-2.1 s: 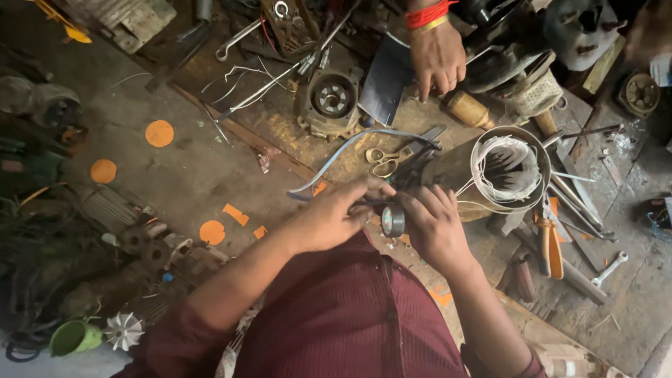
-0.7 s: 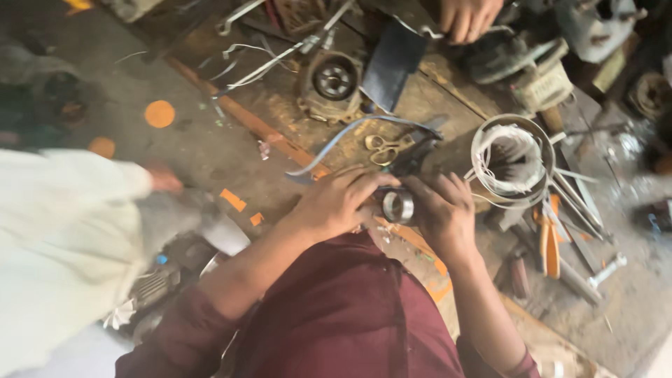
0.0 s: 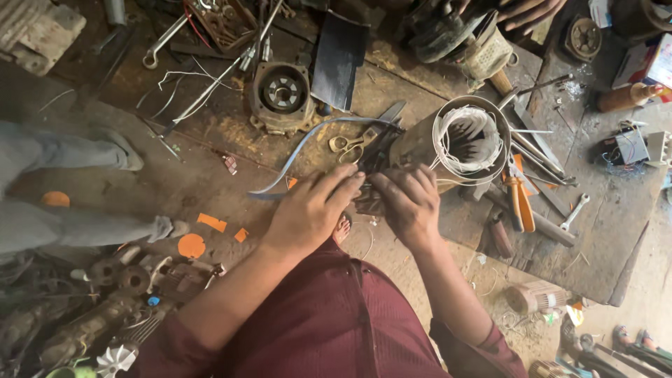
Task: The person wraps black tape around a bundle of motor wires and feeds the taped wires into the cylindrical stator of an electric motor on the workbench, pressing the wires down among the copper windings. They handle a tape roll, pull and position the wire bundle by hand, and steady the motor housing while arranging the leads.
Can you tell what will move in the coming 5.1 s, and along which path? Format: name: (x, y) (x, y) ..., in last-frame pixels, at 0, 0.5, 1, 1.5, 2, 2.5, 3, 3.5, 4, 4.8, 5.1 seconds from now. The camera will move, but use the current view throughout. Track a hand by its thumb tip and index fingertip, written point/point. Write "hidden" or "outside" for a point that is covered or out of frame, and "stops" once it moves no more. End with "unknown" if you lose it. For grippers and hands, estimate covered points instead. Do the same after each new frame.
black electrical tape roll: (370, 193) (376, 189) (366, 217) (368, 179) (377, 216) (391, 206) (403, 201) (410, 210) (455, 205) hidden hidden
blue cable with taped motor lead bundle: (362, 185) (355, 185) (368, 191) (358, 191) (369, 195) (381, 193) (390, 196) (408, 203) (408, 191) (415, 180) (417, 175)
left hand: (353, 190)/(360, 167) (355, 196)/(362, 173) (365, 188)/(339, 195) (361, 204)/(356, 191) (371, 199)/(359, 186) (383, 190)/(370, 187) (390, 207)/(384, 193) (413, 199)/(397, 192) (414, 180)/(392, 182) (415, 178)/(397, 181) (399, 184)/(411, 152)
right hand: (378, 190)/(374, 176) (384, 193)/(387, 182) (372, 206)/(386, 201) (379, 212)/(387, 191) (392, 211)/(404, 197) (398, 210)/(411, 201) (407, 211)/(414, 193) (414, 210)/(421, 199) (441, 199)/(452, 191) (427, 191)/(425, 177) (427, 189)/(426, 175)

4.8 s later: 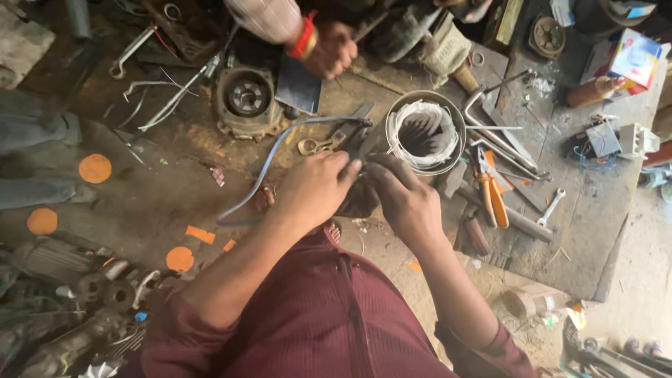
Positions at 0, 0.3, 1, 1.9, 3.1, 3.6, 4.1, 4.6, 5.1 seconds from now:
black electrical tape roll: hidden hidden (359, 167) (393, 182) (371, 148) (375, 179) (387, 203) (400, 229) (356, 239)
blue cable with taped motor lead bundle: (360, 170) (363, 165) (349, 178) (375, 169) (384, 165) (375, 159) (376, 144) (387, 177) (339, 186)
left hand: (359, 167)/(343, 172) (344, 175)/(354, 142) (354, 182)/(353, 167) (368, 165)/(351, 169) (355, 182)/(388, 156) (373, 160)/(369, 155) (381, 148)/(365, 158) (388, 190)/(380, 180) (352, 236)/(345, 225)
right hand: (374, 181)/(369, 166) (375, 179)/(371, 164) (371, 180)/(379, 175) (393, 183)/(402, 168) (390, 176)/(391, 153) (390, 172)/(379, 151) (396, 221)/(369, 232) (419, 233)/(391, 213) (359, 264)/(364, 248)

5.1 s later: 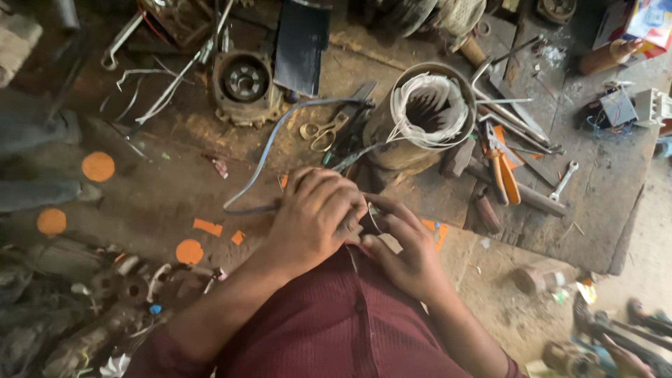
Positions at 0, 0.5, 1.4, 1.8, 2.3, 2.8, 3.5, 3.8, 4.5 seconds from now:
black electrical tape roll: (366, 217) (336, 213) (243, 184) (254, 191) (224, 187) (267, 210) (248, 164) (242, 179) (260, 170)
blue cable with taped motor lead bundle: (346, 163) (287, 175) (264, 163) (265, 169) (259, 174) (264, 179) (283, 166) (286, 168) (290, 172)
left hand: (363, 214)/(355, 203) (249, 198)/(252, 189) (223, 187)/(228, 172) (229, 186)/(227, 176) (236, 180)/(236, 178) (241, 193)/(241, 181) (252, 181)/(254, 180) (248, 186)/(240, 181) (259, 179)/(256, 194)
right hand: (370, 243)/(375, 227) (332, 225)/(325, 222) (236, 207)/(249, 182) (264, 203)/(264, 178) (280, 199)/(284, 178) (270, 203)/(279, 192) (258, 193)/(270, 171) (250, 224)/(252, 185) (279, 199)/(288, 187)

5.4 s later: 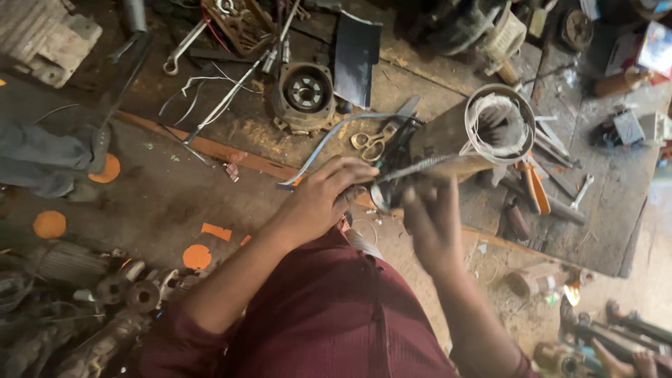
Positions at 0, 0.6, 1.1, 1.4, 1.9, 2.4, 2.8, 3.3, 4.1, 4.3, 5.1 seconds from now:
black electrical tape roll: (382, 196) (389, 198) (383, 192) (389, 174) (412, 198) (419, 196) (425, 174) (427, 207) (434, 186) (428, 165) (430, 158)
blue cable with taped motor lead bundle: (386, 176) (391, 177) (391, 176) (402, 175) (412, 183) (422, 180) (420, 190) (436, 187) (428, 183) (419, 180) (434, 175)
left hand: (373, 187)/(382, 168) (386, 189)/(389, 173) (378, 180)/(365, 181) (383, 192)/(379, 182) (404, 195)/(408, 170) (412, 175)/(391, 197) (427, 201)/(412, 189) (436, 196)/(426, 180) (429, 187)/(431, 171) (429, 184)/(401, 183) (430, 175)/(407, 178)
right hand: (399, 194)/(408, 184) (398, 193)/(407, 185) (399, 196)/(408, 187) (409, 193)/(419, 182) (424, 196)/(431, 183) (422, 199)/(431, 193) (444, 193)/(443, 180) (445, 199)/(453, 180) (449, 192)/(452, 176) (451, 187)/(459, 171) (453, 183)/(460, 170)

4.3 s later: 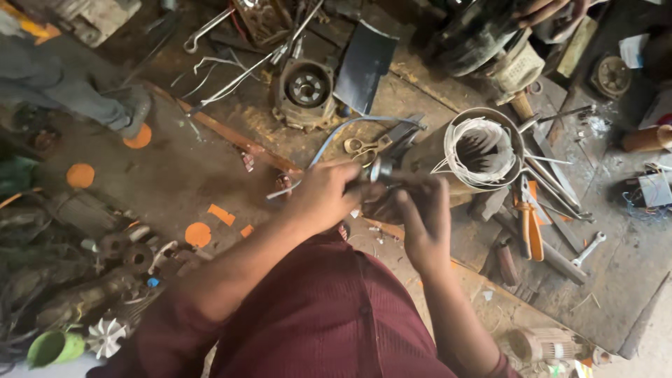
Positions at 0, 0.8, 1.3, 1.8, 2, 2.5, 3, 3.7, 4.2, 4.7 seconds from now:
black electrical tape roll: (381, 171) (384, 165) (392, 202) (378, 211) (393, 206) (384, 209) (396, 165) (401, 169) (417, 175) (407, 194)
blue cable with taped motor lead bundle: (368, 184) (385, 183) (386, 185) (390, 182) (393, 184) (399, 183) (403, 180) (405, 184) (395, 179) (409, 182)
left hand: (376, 190)/(351, 184) (379, 181)/(360, 182) (379, 188)/(386, 173) (384, 173)/(363, 180) (387, 186)/(391, 169) (393, 178)/(370, 182) (400, 170)/(374, 171) (405, 176)/(379, 181) (402, 185)/(397, 174) (414, 176)/(400, 171)
right hand: (400, 198)/(411, 184) (407, 197)/(417, 185) (401, 197)/(411, 190) (390, 200)/(401, 191) (403, 200)/(417, 186) (405, 199)/(418, 193) (424, 195)/(435, 191) (427, 196)/(438, 189) (434, 193)/(441, 177) (421, 199)/(434, 187)

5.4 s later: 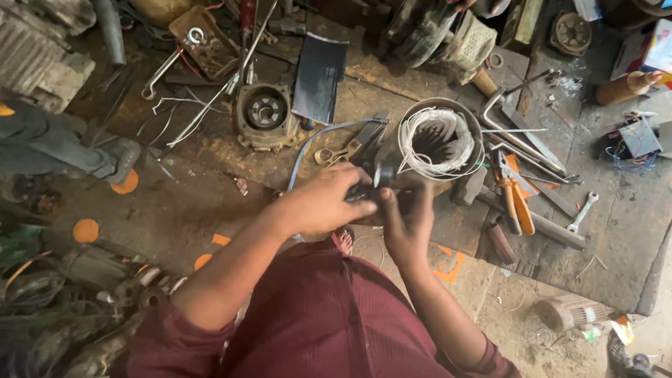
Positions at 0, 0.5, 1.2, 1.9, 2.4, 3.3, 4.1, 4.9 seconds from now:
black electrical tape roll: (383, 176) (381, 194) (381, 197) (392, 189) (390, 188) (387, 185) hidden (390, 251)
blue cable with taped motor lead bundle: (361, 191) (376, 183) (380, 178) (384, 176) (388, 171) (379, 177) (402, 159) (381, 186)
left hand: (383, 205)/(374, 183) (377, 181)/(355, 180) (384, 172)/(365, 174) (388, 171)/(373, 170) (388, 166)/(369, 186) (377, 181)/(382, 167) (403, 165)/(389, 171) (370, 191)/(362, 186)
right hand: (390, 194)/(403, 187) (385, 196)/(393, 185) (389, 198)/(397, 183) (397, 195)/(412, 177) (403, 193)/(415, 170) (409, 178)/(400, 168) (404, 247)/(388, 251) (391, 262)/(382, 252)

